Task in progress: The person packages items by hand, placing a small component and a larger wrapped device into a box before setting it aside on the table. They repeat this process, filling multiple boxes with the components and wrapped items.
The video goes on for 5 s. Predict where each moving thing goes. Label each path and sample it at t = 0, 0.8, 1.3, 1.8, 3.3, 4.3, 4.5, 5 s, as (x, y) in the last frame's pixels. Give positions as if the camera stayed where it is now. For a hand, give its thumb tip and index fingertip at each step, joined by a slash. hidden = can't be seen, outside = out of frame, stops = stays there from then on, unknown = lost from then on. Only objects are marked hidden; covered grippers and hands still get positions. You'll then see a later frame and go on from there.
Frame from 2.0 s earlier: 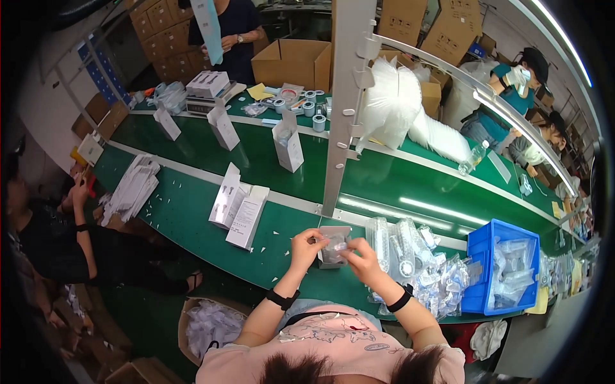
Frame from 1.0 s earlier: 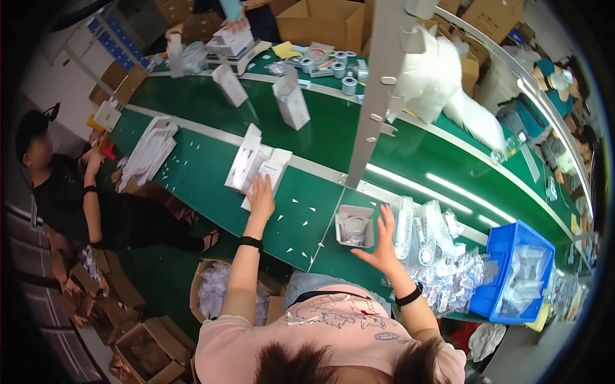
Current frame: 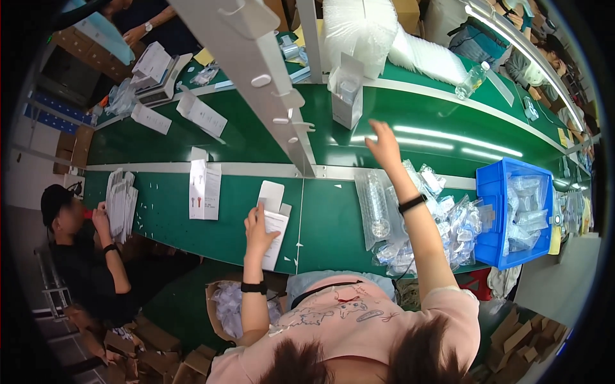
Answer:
white product box: (273, 228) (292, 233) (331, 240) (331, 222) (318, 237) (365, 131) (376, 96) (375, 115)
white product box: (204, 187) (204, 187) (204, 187) (204, 187) (204, 187) (212, 187) (267, 212) (344, 205)
bubble-wrapped handheld fan: (375, 206) (374, 214) (364, 225) (335, 218) hidden hidden hidden hidden
small clear accessory bag: hidden hidden hidden (433, 178) (328, 222) (375, 124) (378, 89) (381, 107)
left hand: (277, 234)/(261, 203) (297, 234)/(274, 192) (346, 242)/(321, 219) (333, 233)/(309, 212) (322, 217)/(316, 214) (220, 202)/(196, 191) (263, 232)/(247, 206) (337, 241)/(324, 199)
right hand: (365, 141)/(371, 121) (380, 199)/(380, 177) (367, 220)/(389, 201) (439, 176)/(439, 164) (336, 241)/(330, 234) (369, 142)/(390, 114) (368, 100)/(392, 84) (375, 212)/(367, 189)

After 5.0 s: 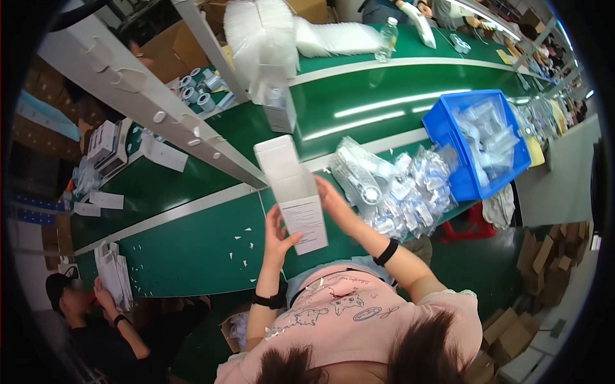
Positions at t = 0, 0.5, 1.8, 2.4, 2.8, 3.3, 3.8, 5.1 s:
white product box: (298, 202) (312, 215) (281, 217) (314, 209) (315, 201) (313, 206) (281, 200) (304, 114)
bubble-wrapped handheld fan: (357, 178) (357, 178) (274, 193) (323, 214) (322, 208) hidden hidden hidden
small clear accessory bag: hidden hidden hidden (408, 170) (379, 168) (312, 202) (278, 203) (304, 110)
left hand: (304, 237)/(281, 204) (317, 233)/(290, 189) (302, 218)/(273, 218) (322, 227)/(301, 212) (314, 214)/(308, 211) (303, 211)/(299, 213) (289, 208)/(286, 212) (294, 216)/(293, 211)
right hand: (325, 197)/(314, 179) (331, 226)/(320, 206) (290, 218)/(287, 198) (405, 171)/(406, 158) (396, 171)/(397, 165) (335, 222)/(326, 220) (308, 231)/(306, 225) (296, 121)/(308, 93)

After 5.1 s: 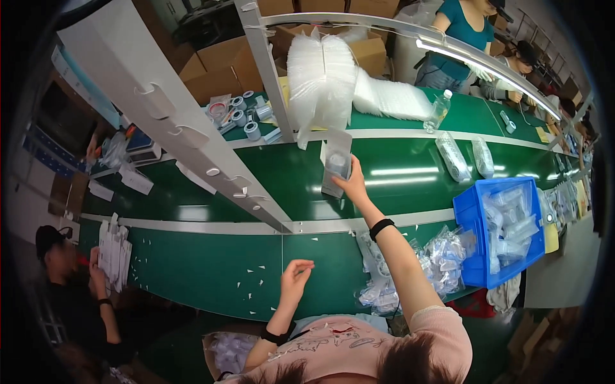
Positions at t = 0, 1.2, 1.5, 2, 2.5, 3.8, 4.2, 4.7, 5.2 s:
white product box: (336, 166) (159, 206) stops
bubble-wrapped handheld fan: (373, 257) (377, 243) (360, 247) (359, 257) (358, 253) (349, 260) (351, 253) stops
bubble-wrapped handheld fan: (453, 157) (422, 173) (378, 242) stops
bubble-wrapped handheld fan: (482, 157) (482, 157) (482, 157) (449, 154) (440, 156) (402, 241) (392, 236) stops
small clear accessory bag: (337, 162) (265, 171) (265, 171) (265, 171) hidden hidden hidden hidden hidden
left hand: (307, 269)/(307, 263) (381, 264)/(376, 242) (364, 261)/(360, 241) (361, 261)/(358, 241) (353, 262)/(352, 243) (340, 263)/(340, 245) (343, 266)/(341, 247) (316, 282)/(313, 266) (300, 296)/(290, 281)
right hand: (329, 176)/(346, 151) (416, 182)/(424, 169) (381, 261)/(383, 235) (440, 157)/(446, 148) (434, 163)/(439, 163) (382, 253)/(383, 229) (392, 243)/(399, 229) (388, 245)/(396, 227) (346, 275)/(345, 255)

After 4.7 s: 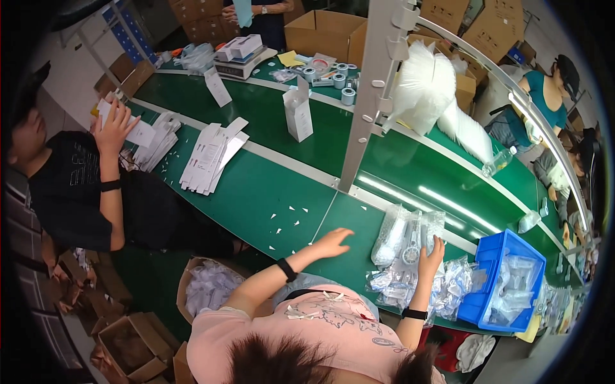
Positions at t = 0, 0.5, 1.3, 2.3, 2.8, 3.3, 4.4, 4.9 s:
white product box: (130, 126) (130, 126) (130, 126) (273, 213) (363, 221) (382, 212) (372, 221) (373, 219)
bubble-wrapped handheld fan: (389, 237) (389, 237) (389, 237) (389, 237) (389, 237) (386, 239) (368, 226) (373, 224)
small clear accessory bag: hidden hidden hidden hidden hidden hidden (462, 274) (476, 273)
left hand: (346, 249)/(352, 234) (322, 256)/(320, 238) unknown
right hand: (421, 248)/(435, 236) (374, 256)/(382, 238) (378, 252)/(385, 238) (361, 248)/(363, 235) (359, 254)/(377, 220) (388, 229)/(410, 215) (452, 274)/(457, 276) (466, 266)/(468, 273)

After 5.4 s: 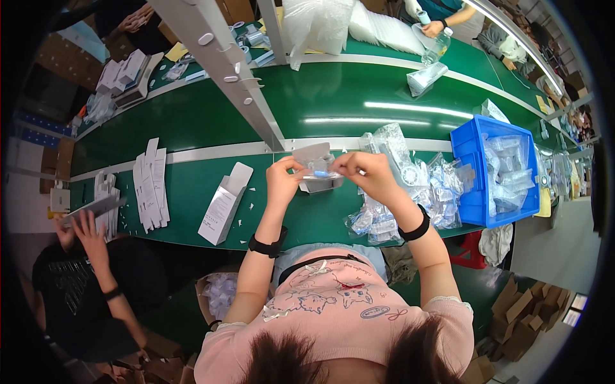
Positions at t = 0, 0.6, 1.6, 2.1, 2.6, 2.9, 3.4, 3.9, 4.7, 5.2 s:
white product box: (316, 169) (311, 167) (247, 156) (204, 143) stops
white product box: (223, 206) (223, 206) (206, 224) (246, 205) (326, 159) (317, 159) (326, 148) (303, 181) stops
bubble-wrapped handheld fan: (426, 79) (426, 79) (426, 79) (426, 79) (426, 79) (360, 57) (374, 51) (323, 183) (324, 196) hidden
small clear accessory bag: (320, 170) (313, 172) (255, 160) hidden hidden hidden hidden hidden hidden hidden
small clear accessory bag: hidden hidden hidden hidden hidden hidden hidden hidden (418, 153) (308, 180)
left hand: (303, 172)/(300, 169) (305, 171)/(302, 171) (207, 234)/(183, 225) (271, 239)/(229, 210) (335, 188)/(303, 145) (326, 190)/(310, 155) (337, 175)/(310, 155) (314, 201)/(285, 187) (303, 191)/(294, 189) (300, 183)/(292, 182)
right hand: (344, 171)/(356, 172) (323, 196)/(318, 185) (261, 183)/(263, 147) (250, 169)/(244, 151) (359, 95)/(364, 87) (359, 72)/(370, 62) (383, 100)/(402, 83) (381, 162)/(384, 149) (417, 157)/(431, 141) (316, 212)/(310, 190)

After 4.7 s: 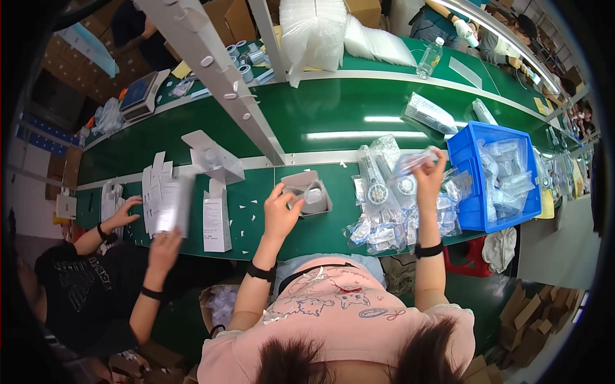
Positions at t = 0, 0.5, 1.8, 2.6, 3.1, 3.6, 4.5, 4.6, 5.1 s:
white product box: (307, 194) (305, 191) (241, 171) stops
white product box: (216, 220) (216, 220) (245, 239) (326, 176) (332, 163) (312, 164) (305, 190) stops
bubble-wrapped handheld fan: (430, 114) (430, 114) (430, 114) (430, 114) (368, 97) (387, 115) (318, 185) (313, 186) hidden
small clear accessory bag: (413, 162) (307, 191) (241, 174) hidden hidden hidden hidden hidden hidden
small clear accessory bag: hidden hidden hidden hidden hidden hidden (427, 160) (412, 161) (306, 195)
left hand: (302, 202)/(294, 199) (299, 194)/(292, 194) (252, 252)/(231, 230) (330, 212)/(315, 171) (340, 193)/(326, 169) (327, 190)/(300, 179) (302, 198)/(296, 196) (299, 195)/(293, 194) (296, 195)/(291, 191)
right hand: (412, 166)/(426, 149) (315, 222)/(309, 200) (251, 191)/(262, 159) (347, 150)/(342, 132) (375, 115)/(377, 86) (326, 164)/(357, 142) (424, 166)/(434, 146) (404, 167)/(418, 149) (321, 215)/(314, 195)

